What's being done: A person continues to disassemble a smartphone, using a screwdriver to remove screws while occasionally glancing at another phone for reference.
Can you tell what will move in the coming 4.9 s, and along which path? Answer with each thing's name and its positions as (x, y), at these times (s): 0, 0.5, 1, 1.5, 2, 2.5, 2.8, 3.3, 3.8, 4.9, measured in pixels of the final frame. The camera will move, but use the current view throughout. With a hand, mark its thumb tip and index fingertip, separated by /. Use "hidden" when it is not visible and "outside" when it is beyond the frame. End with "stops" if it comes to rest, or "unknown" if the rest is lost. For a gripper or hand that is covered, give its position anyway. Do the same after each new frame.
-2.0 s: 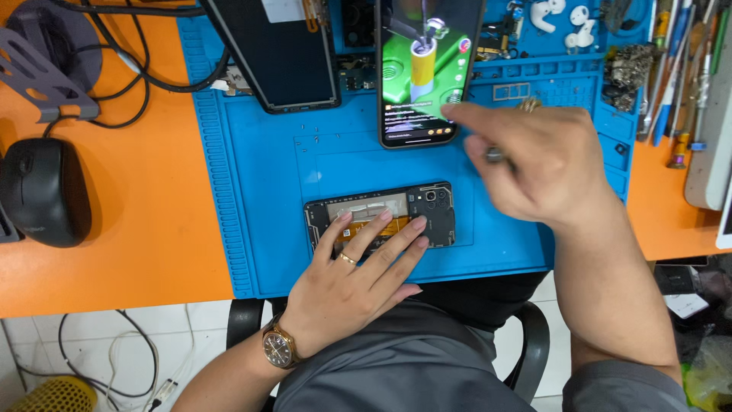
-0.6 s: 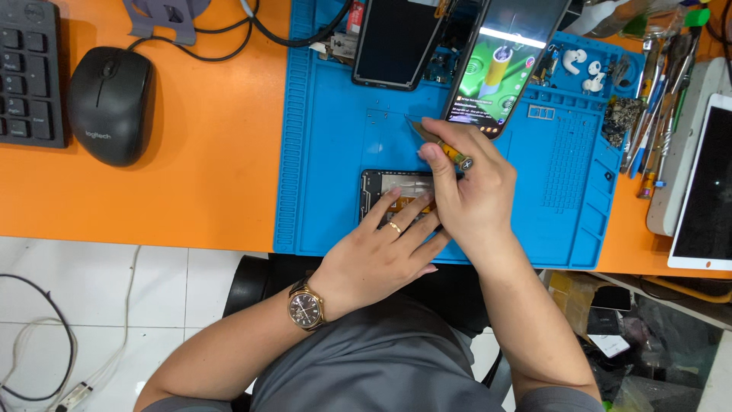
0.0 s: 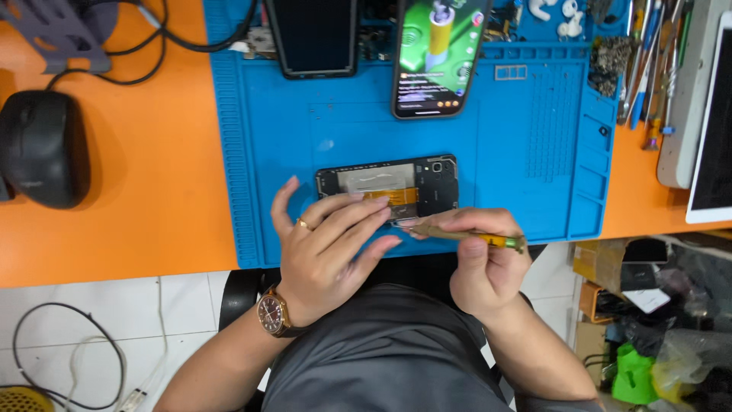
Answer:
yellow precision screwdriver: (467, 237) (462, 235) (467, 240) (477, 242) (473, 237) (462, 247) (458, 250) (462, 248) (459, 248) (455, 249)
left hand: (401, 235)/(391, 213) (403, 232)/(398, 226) (402, 232)/(400, 228) (397, 230)/(401, 221) (410, 235)/(399, 230) stops
right hand: (473, 243)/(446, 223) (461, 239)/(435, 225) (469, 242)/(441, 226) (482, 245)/(453, 229) (475, 239)/(449, 223) (466, 253)/(442, 235) (453, 262)/(433, 241) (461, 255)/(438, 237) (458, 257)/(437, 237) (447, 256)/(431, 238)

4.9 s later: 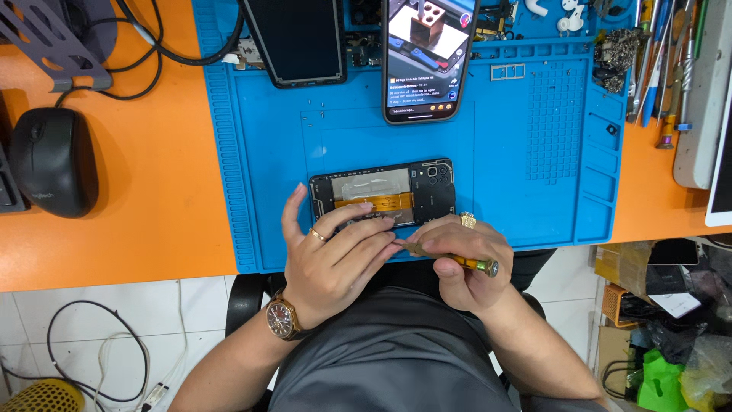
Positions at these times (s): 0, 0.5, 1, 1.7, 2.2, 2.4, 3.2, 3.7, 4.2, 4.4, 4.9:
yellow precision screwdriver: (451, 257) (462, 258) (467, 259) (515, 220) (511, 191) (506, 189) (471, 168) (471, 169) (472, 170) (472, 170) (423, 171)
left hand: (402, 241)/(391, 236) (411, 244)/(396, 232) (407, 241)/(398, 235) (420, 254)/(402, 213) (423, 254)/(420, 203) (423, 252)/(419, 203) (412, 257)/(411, 208) (410, 257)/(408, 210) (410, 254)/(410, 208) stops
right hand: (441, 265)/(428, 246) (455, 262)/(442, 244) (465, 263)/(445, 246) (510, 219)/(501, 205) (504, 187)/(495, 176) (494, 185)/(489, 175) (463, 170)/(493, 162) (456, 169)/(517, 179) (457, 170)/(506, 177) (465, 178)/(486, 166) (401, 172)/(417, 160)

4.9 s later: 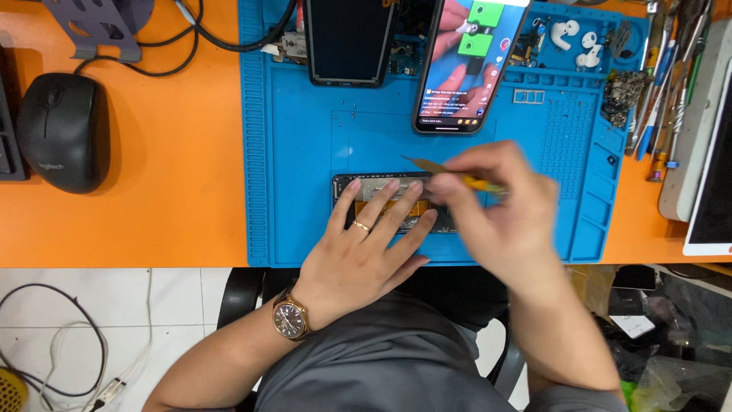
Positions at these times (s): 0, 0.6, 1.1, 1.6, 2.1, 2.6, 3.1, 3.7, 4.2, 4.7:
yellow precision screwdriver: (457, 177) (396, 150) (488, 247) (476, 256) (479, 253) (483, 253) (485, 255) (482, 259) (481, 258) (476, 255)
left hand: (428, 254)/(433, 212) (428, 255)/(424, 219) (423, 244)/(409, 215) (420, 244)/(417, 229) (418, 240)/(417, 231) (421, 244)/(416, 236) stops
right hand: (435, 177)/(452, 166) (382, 154)/(388, 140) (470, 242)/(475, 239) (463, 257)/(460, 244) (467, 253)/(465, 242) (476, 254)/(466, 242) (471, 254)/(465, 243) (469, 259)/(464, 247) (466, 260)/(463, 247) (460, 254)/(459, 243)

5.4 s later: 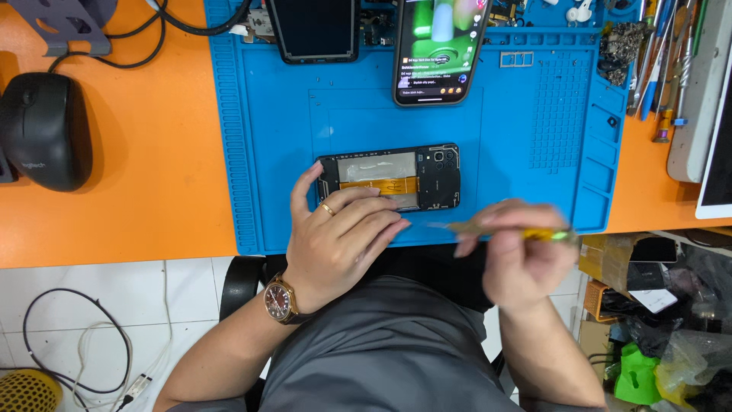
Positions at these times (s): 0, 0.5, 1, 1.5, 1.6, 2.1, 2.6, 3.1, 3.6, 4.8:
yellow precision screwdriver: (508, 231) (519, 206) (508, 182) (474, 171) hidden hidden hidden (479, 177) (484, 224) (442, 244)
right hand: (501, 233)/(489, 225) (509, 201)/(503, 193) (480, 182)/(482, 171) (455, 185)/(498, 167) (464, 177)/(505, 176) (459, 178)/(522, 188) (457, 177)/(514, 190) (474, 190)/(492, 189) (480, 228)/(475, 214) (404, 235)/(413, 228)

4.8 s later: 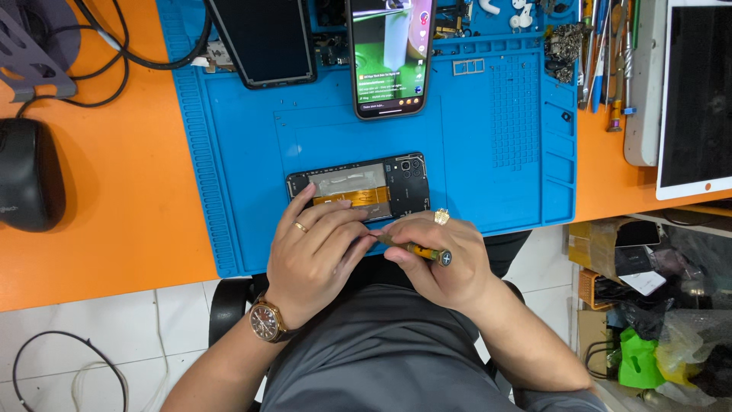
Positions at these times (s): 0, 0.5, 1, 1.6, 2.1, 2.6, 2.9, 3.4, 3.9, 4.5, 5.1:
yellow precision screwdriver: (414, 248) (495, 177) (436, 170) hidden hidden hidden hidden hidden (405, 157) (331, 132) (351, 142)
left hand: (375, 231)/(365, 232) (383, 231)/(371, 211) stops
right hand: (377, 243)/(385, 236) (483, 173)/(482, 168) (414, 164)/(422, 157) (442, 154)/(427, 173) (393, 172)/(446, 176) (382, 170)/(421, 183) (378, 169)/(428, 181) (392, 168)/(426, 171) (382, 159)/(385, 149) (318, 137)/(314, 116) (337, 145)/(332, 123)

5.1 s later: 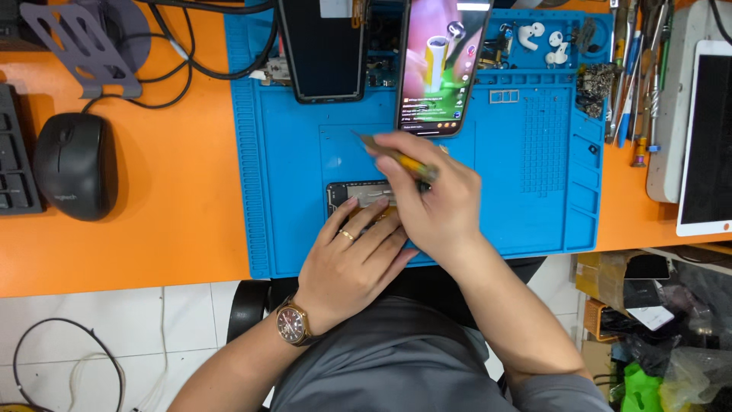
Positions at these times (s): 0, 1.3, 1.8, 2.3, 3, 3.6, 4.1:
yellow precision screwdriver: (398, 157) (474, 244) (472, 244) (470, 247) (529, 238) (509, 245) (478, 236)
left hand: (415, 249)/(407, 227) (412, 246)/(409, 244) (411, 245)/(408, 244) (411, 246)/(407, 243) (423, 247)/(414, 220) stops
right hand: (384, 159)/(381, 138) (468, 247)/(452, 235) (467, 247)/(454, 236) (465, 252)/(453, 239) (521, 236)/(522, 226) (493, 240)/(494, 234) (480, 250)/(474, 227)

